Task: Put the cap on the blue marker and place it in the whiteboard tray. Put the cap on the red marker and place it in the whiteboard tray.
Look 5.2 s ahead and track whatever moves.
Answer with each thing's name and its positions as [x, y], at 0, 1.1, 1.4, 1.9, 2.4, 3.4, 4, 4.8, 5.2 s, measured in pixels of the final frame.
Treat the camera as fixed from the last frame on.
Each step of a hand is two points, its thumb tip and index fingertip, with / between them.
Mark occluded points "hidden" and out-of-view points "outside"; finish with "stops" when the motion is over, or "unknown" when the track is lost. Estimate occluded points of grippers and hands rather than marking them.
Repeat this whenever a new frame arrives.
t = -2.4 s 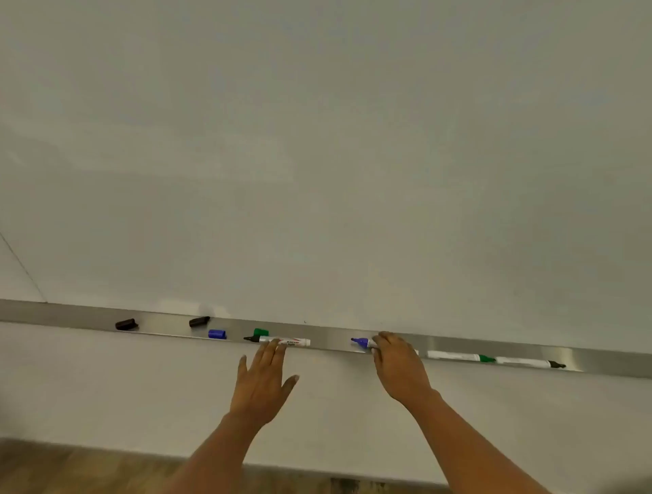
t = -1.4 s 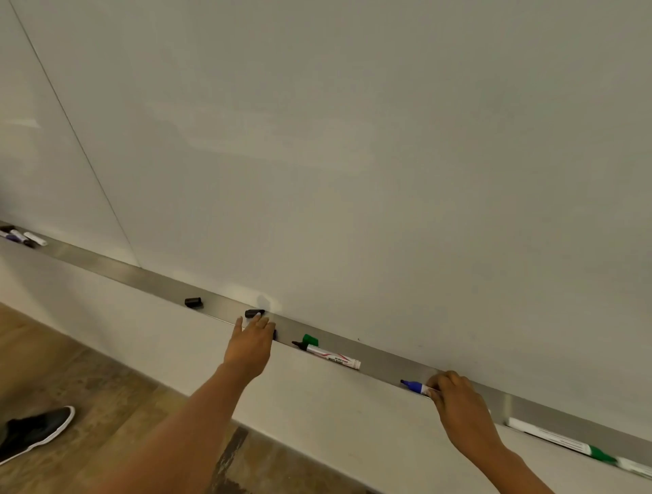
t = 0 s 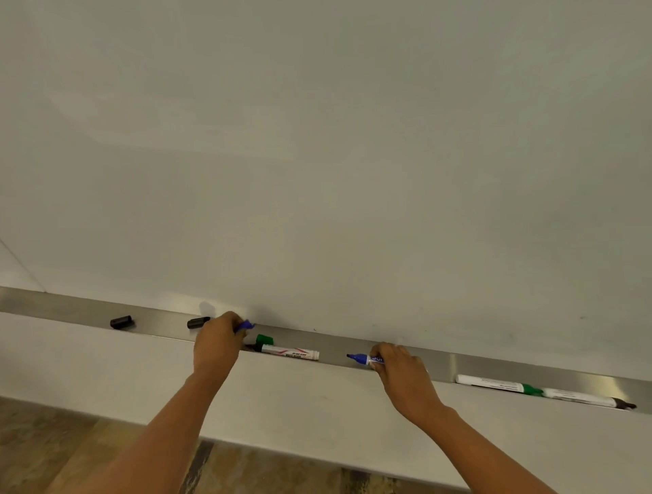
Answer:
blue marker: [379, 362] [367, 357] [359, 363] [346, 355] [345, 351] [364, 358] [365, 360] [378, 365] [378, 365]
blue marker cap: [243, 326] [330, 354] [334, 352] [331, 344] [331, 340] [336, 353] [327, 352] hidden hidden
white marker with red label: [285, 351] [285, 351] [285, 351] [285, 351] [285, 351] [285, 351] [285, 351] [270, 343] [281, 332]
black marker cap: [198, 323] [198, 323] [198, 323] [198, 323] [198, 323] [198, 323] [198, 323] [203, 322] [237, 328]
left hand: [245, 326]/[240, 325] [327, 352]/[329, 342] [323, 336]/[325, 332] [318, 323]/[323, 319] [320, 319]/[326, 313] [283, 358]/[284, 352] [227, 325]/[231, 326] [198, 326]/[203, 318] [235, 333]/[240, 323]
right hand: [376, 355]/[370, 352] [357, 353]/[352, 346] [343, 358]/[341, 349] [335, 348]/[332, 331] [336, 342]/[328, 341] [358, 359]/[348, 347] [337, 347]/[329, 337] [289, 351]/[288, 340] [303, 337]/[298, 328]

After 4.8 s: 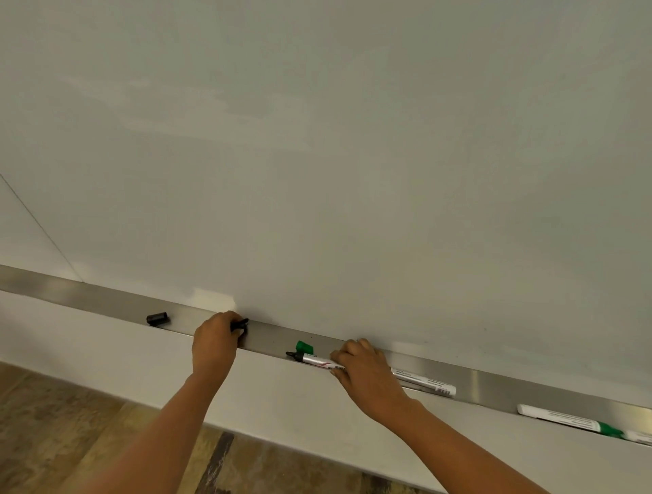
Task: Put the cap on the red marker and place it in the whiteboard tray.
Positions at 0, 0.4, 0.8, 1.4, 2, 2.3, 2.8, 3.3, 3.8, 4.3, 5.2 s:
white marker with red label: [324, 363] [341, 354] [357, 359] [374, 364] [398, 390] [394, 390] [391, 385] [391, 376] [405, 379] [415, 381] [402, 376]
black marker cap: [239, 324] [276, 335] [296, 341] [319, 336] [327, 341] [325, 340] [331, 335] [336, 333] [342, 331] [348, 328] [345, 336]
left hand: [234, 328]/[239, 319] [273, 339]/[278, 328] [292, 345]/[296, 332] [311, 328]/[310, 319] [317, 326]/[317, 323] [315, 324]/[315, 320] [320, 320]/[320, 313] [325, 317]/[325, 309] [332, 316]/[333, 309] [338, 313]/[340, 305] [337, 321]/[335, 314]
right hand: [331, 363]/[328, 350] [347, 349]/[340, 338] [354, 351]/[346, 338] [356, 350]/[346, 338] [357, 352]/[352, 340] [354, 348]/[350, 340] [357, 346]/[355, 350] [361, 344]/[357, 357] [366, 341]/[357, 367] [370, 342]/[357, 369] [365, 348]/[358, 365]

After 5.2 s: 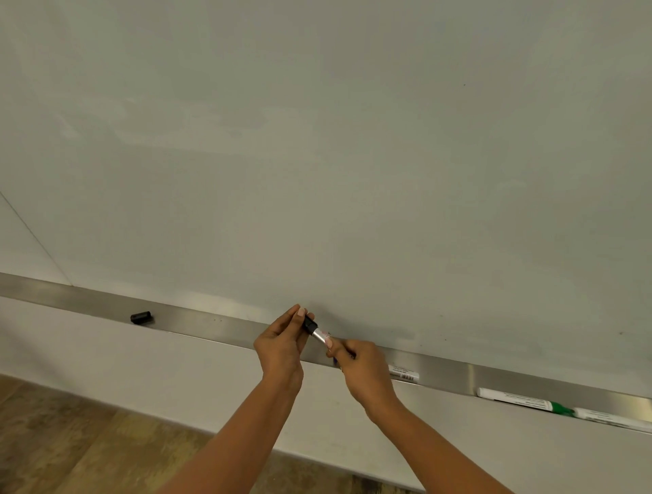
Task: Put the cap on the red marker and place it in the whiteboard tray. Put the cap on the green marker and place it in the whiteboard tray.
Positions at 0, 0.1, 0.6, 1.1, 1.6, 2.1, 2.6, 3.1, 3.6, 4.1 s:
white marker with red label: [325, 339] [326, 340] [327, 344] [320, 345] [320, 337] [319, 327] [322, 332] [330, 343] [360, 342] [356, 355]
black marker cap: [310, 325] [309, 325] [305, 333] [302, 328] [304, 319] [308, 310] [311, 305] [314, 306] [336, 328] [335, 350]
left hand: [304, 312]/[302, 306] [303, 312]/[301, 306] [298, 321]/[295, 316] [299, 314]/[292, 310] [296, 306]/[297, 303] [300, 296]/[305, 294] [305, 293]/[310, 290] [308, 294]/[313, 291] [293, 338]/[288, 324] [281, 352]/[282, 335]
right hand: [329, 336]/[324, 353] [328, 335]/[327, 350] [321, 361]/[331, 354] [314, 345]/[319, 335] [314, 335]/[315, 318] [316, 322]/[317, 330] [321, 319]/[309, 336] [324, 321]/[309, 338] [353, 337]/[355, 325] [362, 350]/[358, 348]

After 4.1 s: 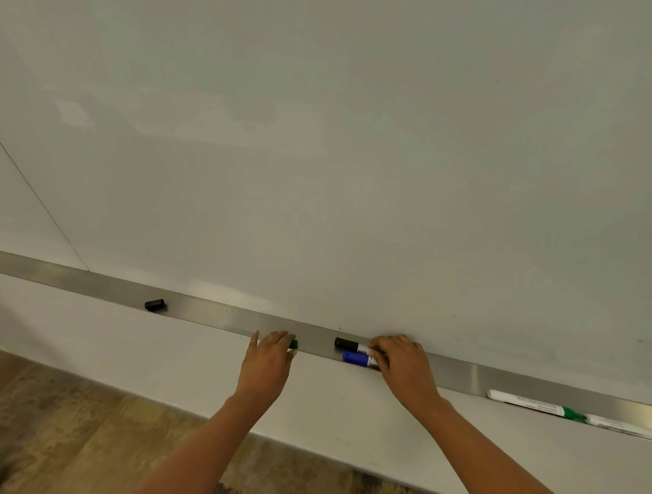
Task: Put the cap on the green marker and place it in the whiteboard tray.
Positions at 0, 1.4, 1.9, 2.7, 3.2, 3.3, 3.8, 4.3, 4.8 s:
green marker: [535, 405] [552, 410] [540, 396] [551, 404] [526, 420] [518, 421] [530, 431] [537, 429] [538, 431]
green marker cap: [293, 344] [383, 363] [432, 372] [441, 377] [423, 368] [418, 365] [438, 368] [450, 370] [447, 371]
left hand: [293, 345]/[294, 329] [391, 347]/[387, 346] [423, 366]/[424, 365] [431, 371]/[435, 368] [414, 355]/[412, 345] [413, 351]/[408, 341] [435, 350]/[425, 340] [447, 352]/[439, 341] [444, 355]/[438, 344]
right hand: [373, 347]/[369, 345] [490, 399]/[485, 377] [499, 379]/[489, 370] [531, 372]/[538, 377] [487, 397]/[488, 395] [480, 401]/[474, 395] [471, 406]/[463, 394] [477, 404]/[469, 401] [478, 398]/[465, 418]

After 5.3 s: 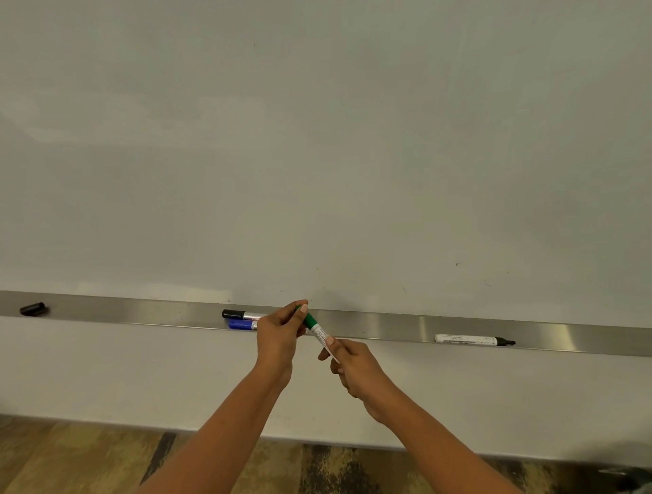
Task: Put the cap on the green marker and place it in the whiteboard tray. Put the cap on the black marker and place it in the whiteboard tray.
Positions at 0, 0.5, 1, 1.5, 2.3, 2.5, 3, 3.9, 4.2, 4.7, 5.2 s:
green marker: [326, 341] [338, 322] [331, 326] [324, 325] [334, 329] stops
black marker with white barrel: [474, 340] [474, 340] [474, 340] [474, 340] [474, 340] [474, 340] [474, 340] [467, 340] [443, 337] [384, 299] [376, 309]
black marker cap: [33, 309] [33, 309] [33, 309] [33, 309] [46, 308] [49, 308] [146, 297] [309, 325] [318, 331] [321, 331] [327, 331]
left hand: [303, 307]/[304, 299] [298, 325]/[286, 302] [273, 346]/[260, 314] [132, 312]/[128, 297] [26, 317]/[39, 313] [40, 313]/[49, 313] [148, 300]/[153, 295] [311, 329]/[315, 312] [321, 334]/[321, 319] [325, 335]/[326, 318] [328, 333]/[330, 316]
right hand: [327, 333]/[316, 357] [343, 323]/[341, 316] [345, 328]/[335, 318] [330, 330]/[323, 315] [294, 335]/[290, 321] [297, 333]/[291, 319] [328, 334]/[318, 320] [436, 344]/[427, 330] [419, 331]/[410, 326] [406, 284]/[405, 280] [400, 294]/[396, 290]

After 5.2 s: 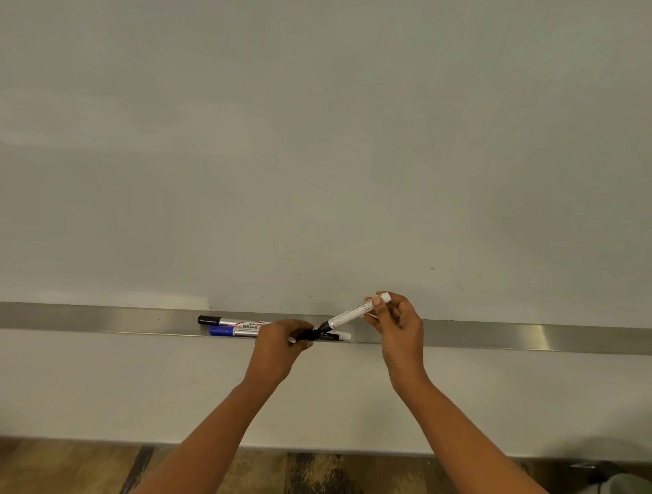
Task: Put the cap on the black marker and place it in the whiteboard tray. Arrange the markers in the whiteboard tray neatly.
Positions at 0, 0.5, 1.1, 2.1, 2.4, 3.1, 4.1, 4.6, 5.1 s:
green marker: [328, 335] [328, 335] [328, 335] [328, 335] [328, 335] [328, 335] [319, 333] [341, 330] [426, 342]
black marker with white barrel: [356, 313] [348, 317] [322, 332] [325, 332] [324, 332] [327, 331] [354, 322] [364, 316] [443, 316]
black marker cap: [308, 335] [306, 334] [290, 316] [302, 322] [301, 321] [306, 317] [328, 310] [337, 303] [424, 306]
left hand: [309, 337]/[311, 320] [308, 336]/[312, 320] [285, 308]/[288, 300] [293, 306]/[293, 300] [293, 305]/[293, 300] [299, 298]/[306, 297] [304, 347]/[310, 331] [324, 334]/[332, 324] [419, 338]/[424, 328]
right hand: [378, 298]/[374, 294] [371, 302]/[366, 299] [328, 339]/[328, 333] [323, 330]/[321, 332] [322, 327]/[319, 334] [329, 327]/[322, 338] [360, 324]/[351, 311] [373, 319]/[364, 304] [458, 318]/[445, 305]

